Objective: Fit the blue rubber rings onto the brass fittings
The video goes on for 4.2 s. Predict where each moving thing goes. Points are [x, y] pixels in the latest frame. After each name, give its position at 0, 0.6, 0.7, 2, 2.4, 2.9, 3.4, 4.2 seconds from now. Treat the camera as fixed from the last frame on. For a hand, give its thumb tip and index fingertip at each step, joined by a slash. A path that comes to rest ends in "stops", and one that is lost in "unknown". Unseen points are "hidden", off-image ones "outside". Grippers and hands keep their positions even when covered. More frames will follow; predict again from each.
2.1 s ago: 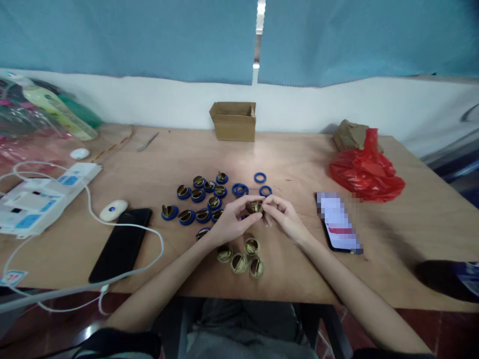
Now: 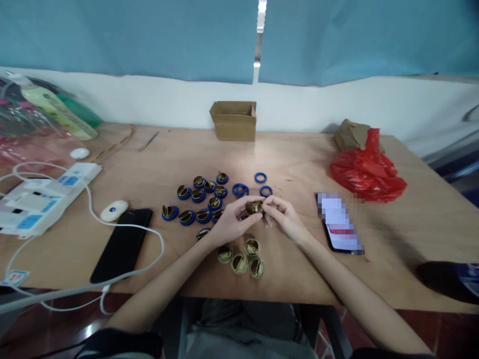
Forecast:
round brass fitting: [255, 207] [255, 207] [255, 207] [255, 207] [240, 194] [244, 199] [250, 201] [261, 198]
left hand: [261, 216]/[265, 200] [262, 216]/[265, 200] [262, 216]/[265, 200] [261, 214]/[259, 195] [246, 198]/[244, 187] [256, 205]/[251, 192] [258, 209]/[253, 191] [254, 207]/[258, 190]
right hand: [262, 204]/[265, 211] [262, 205]/[265, 212] [262, 204]/[265, 212] [281, 191]/[279, 196] [267, 200]/[270, 206] [271, 198]/[266, 194] [264, 209]/[260, 204] [261, 207]/[263, 194]

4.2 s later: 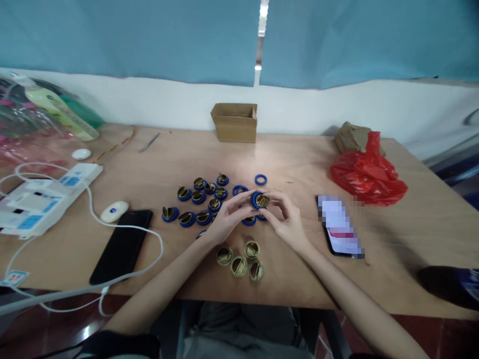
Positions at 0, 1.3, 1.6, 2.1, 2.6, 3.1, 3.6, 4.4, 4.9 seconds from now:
round brass fitting: [261, 200] [264, 209] [263, 211] [259, 206] [263, 208] [261, 209] stops
blue rubber ring: [259, 200] [264, 204] [263, 206] [258, 204] [261, 205] [261, 206] [262, 209] stops
left hand: [254, 209]/[259, 192] [265, 220]/[254, 201] [265, 220]/[261, 198] [260, 215]/[259, 198] [261, 219]/[261, 197] [261, 219]/[264, 198] [261, 222]/[266, 206] [261, 223]/[266, 207] [262, 223]/[266, 201]
right hand: [261, 209]/[263, 196] [273, 205]/[264, 199] [271, 207]/[261, 200] [266, 200]/[259, 216] [264, 216]/[261, 214] [264, 218]/[260, 221] [265, 222]/[259, 224] [265, 222]/[261, 225] [278, 211]/[275, 216]

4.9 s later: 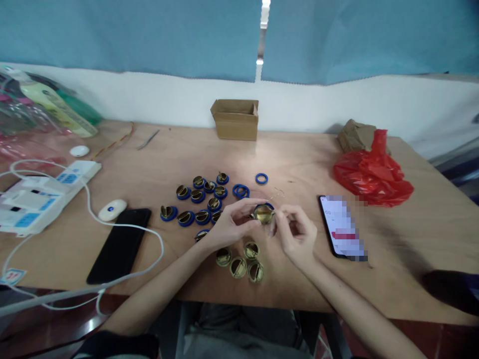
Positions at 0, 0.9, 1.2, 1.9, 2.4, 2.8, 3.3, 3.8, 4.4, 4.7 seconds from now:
left hand: [262, 224]/[267, 201] [264, 221]/[263, 201] [264, 221]/[264, 202] [260, 223]/[264, 205] [258, 222]/[258, 210] [261, 223]/[259, 211] [258, 222]/[259, 210] [261, 222]/[259, 204] [262, 223]/[260, 205] [261, 219]/[259, 200]
right hand: [279, 212]/[275, 218] [274, 200]/[272, 211] [271, 203]/[273, 212] [264, 220]/[274, 233] [260, 224]/[264, 238] [260, 224]/[265, 238] [261, 221]/[268, 239] [264, 222]/[263, 230] [265, 214]/[275, 208] [266, 216]/[275, 204]

